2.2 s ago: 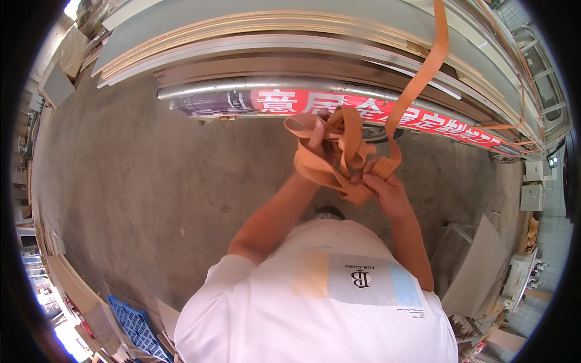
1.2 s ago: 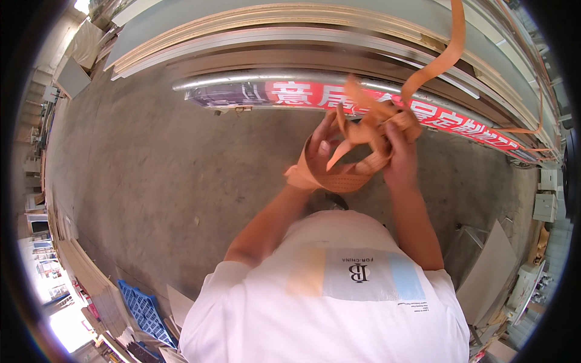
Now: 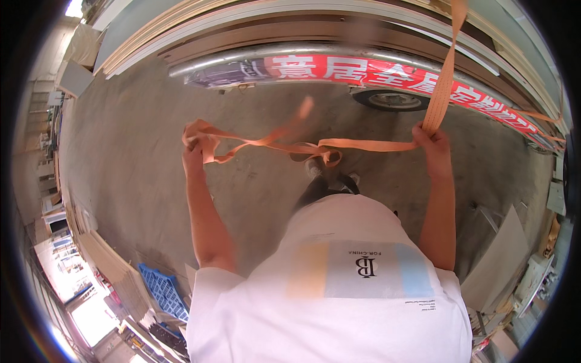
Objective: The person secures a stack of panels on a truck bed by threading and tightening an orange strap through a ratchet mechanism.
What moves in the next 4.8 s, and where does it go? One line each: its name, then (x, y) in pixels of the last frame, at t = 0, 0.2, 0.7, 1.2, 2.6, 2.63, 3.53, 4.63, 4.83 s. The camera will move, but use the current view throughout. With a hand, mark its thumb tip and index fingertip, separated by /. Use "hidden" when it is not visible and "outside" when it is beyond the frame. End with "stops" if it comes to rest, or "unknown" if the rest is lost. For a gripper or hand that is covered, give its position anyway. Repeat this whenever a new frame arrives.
orange tie-down strap: (350, 144) (336, 157) (350, 142) (349, 140) (393, 124) (399, 121) (383, 137) (397, 147) (424, 185)
left hand: (200, 141)/(203, 135) (214, 145)/(216, 127) (267, 121)/(279, 117) (248, 155)/(255, 114) (353, 150)/(355, 147) (348, 151)/(349, 148) (301, 124)/(313, 116) (311, 134)/(316, 125) (356, 126)/(363, 105)
right hand: (416, 131)/(415, 128) (381, 146)/(379, 138) (364, 113)/(363, 104) (387, 113)/(384, 117) (398, 136)/(394, 71) (403, 130)/(400, 71) (414, 103)/(405, 91) (466, 140)/(482, 131) (471, 163)/(488, 155)

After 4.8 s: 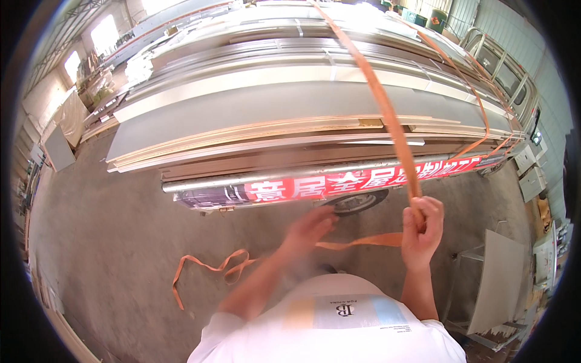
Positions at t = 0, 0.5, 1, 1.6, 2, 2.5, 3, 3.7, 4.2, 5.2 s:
orange tie-down strap: (381, 240) (411, 197) (436, 153) (450, 122) (387, 161) (384, 183) (384, 159) (373, 152) (369, 164) (368, 160)
left hand: (326, 224)/(328, 209) (439, 253)/(440, 267) (416, 160)/(400, 146) (449, 36)/(458, 49) (389, 180)/(392, 182) (373, 207)/(377, 211) (361, 178)/(363, 184) (357, 179)/(353, 186) (360, 178)/(354, 180) (351, 188)/(348, 187)
right hand: (407, 212)/(414, 200) (428, 216)/(401, 205) (436, 183)/(435, 176) (420, 204)/(421, 190) (406, 168)/(396, 171) (391, 156)/(382, 162) (378, 156)/(374, 157) (380, 145)/(371, 147) (382, 144)/(372, 152) (387, 137)/(374, 142)

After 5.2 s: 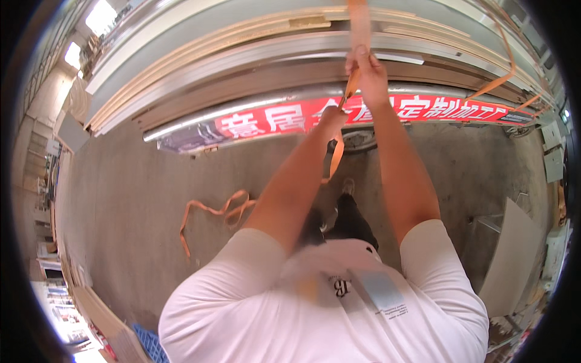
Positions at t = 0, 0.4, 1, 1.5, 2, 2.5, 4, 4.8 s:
orange tie-down strap: (352, 83) (340, 82) (323, 100) (305, 93) (375, 93) (386, 92) (282, 129) (222, 152)
left hand: (342, 121)/(339, 119) (335, 121)/(331, 120) (334, 114)/(333, 117) (308, 128)/(307, 129) (322, 129)/(321, 131) (345, 115)/(343, 118) (232, 155)/(234, 153) (211, 132)/(218, 135)
right hand: (360, 47)/(345, 56) (356, 96)/(350, 98) (350, 110)/(350, 101) (364, 111)/(357, 107) (361, 112)/(355, 111) (352, 110)/(346, 113) (306, 130)/(304, 136) (271, 163)/(274, 164)

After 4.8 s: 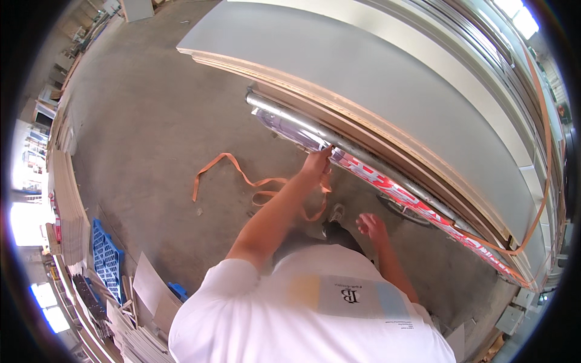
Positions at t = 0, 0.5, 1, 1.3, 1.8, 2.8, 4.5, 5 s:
orange tie-down strap: (327, 177) (336, 172) (346, 162) (353, 170) (348, 159) (298, 182) (195, 205) (287, 201)
left hand: (329, 148)/(332, 154) (332, 149)/(337, 154) (340, 148)/(343, 154) (335, 148)/(345, 149) (347, 150)/(353, 155) (351, 160)/(350, 161) (141, 241)/(134, 235) (142, 301)/(136, 300)
right hand: (361, 217)/(360, 215) (333, 186)/(335, 196) (351, 190)/(356, 193) (359, 196)/(363, 199) (359, 191)/(364, 186) (356, 153)/(347, 151) (299, 136)/(297, 126) outside

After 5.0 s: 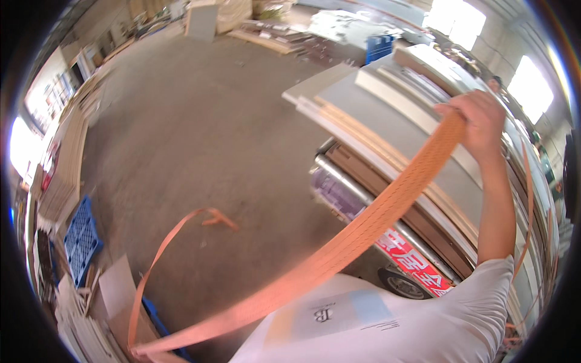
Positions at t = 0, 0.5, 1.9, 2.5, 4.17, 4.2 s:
orange tie-down strap: (363, 231) (405, 89) (413, 131) (408, 140) (412, 142) (412, 143)
left hand: (122, 298)/(115, 295) (130, 114)/(120, 91) (354, 214)/(360, 206) (326, 250)/(326, 242) (384, 184)/(380, 182) (384, 184)/(381, 183)
right hand: (442, 109)/(456, 109) (430, 78)/(440, 81) (446, 90)/(450, 101) (448, 86)/(454, 99) (445, 82)/(446, 90) (445, 82)/(447, 90)

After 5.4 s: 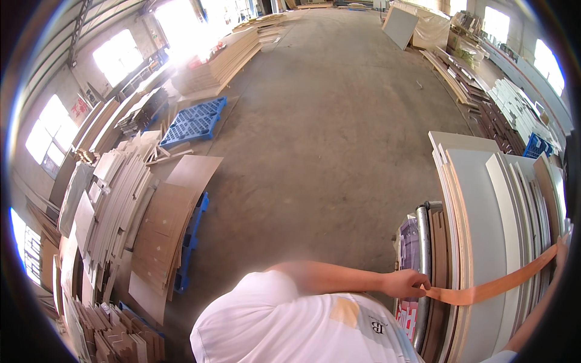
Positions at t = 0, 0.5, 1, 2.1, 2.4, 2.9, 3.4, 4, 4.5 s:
orange tie-down strap: (486, 290) (499, 281) (498, 276) (489, 295) (491, 305) (498, 314) (502, 306) (495, 286) (491, 280)
left hand: (421, 294)/(423, 290) (413, 297)/(416, 294) (394, 295)/(398, 293) (396, 296)/(398, 294) (400, 301)/(400, 300) (394, 301)/(395, 301) (390, 298)/(390, 298) stops

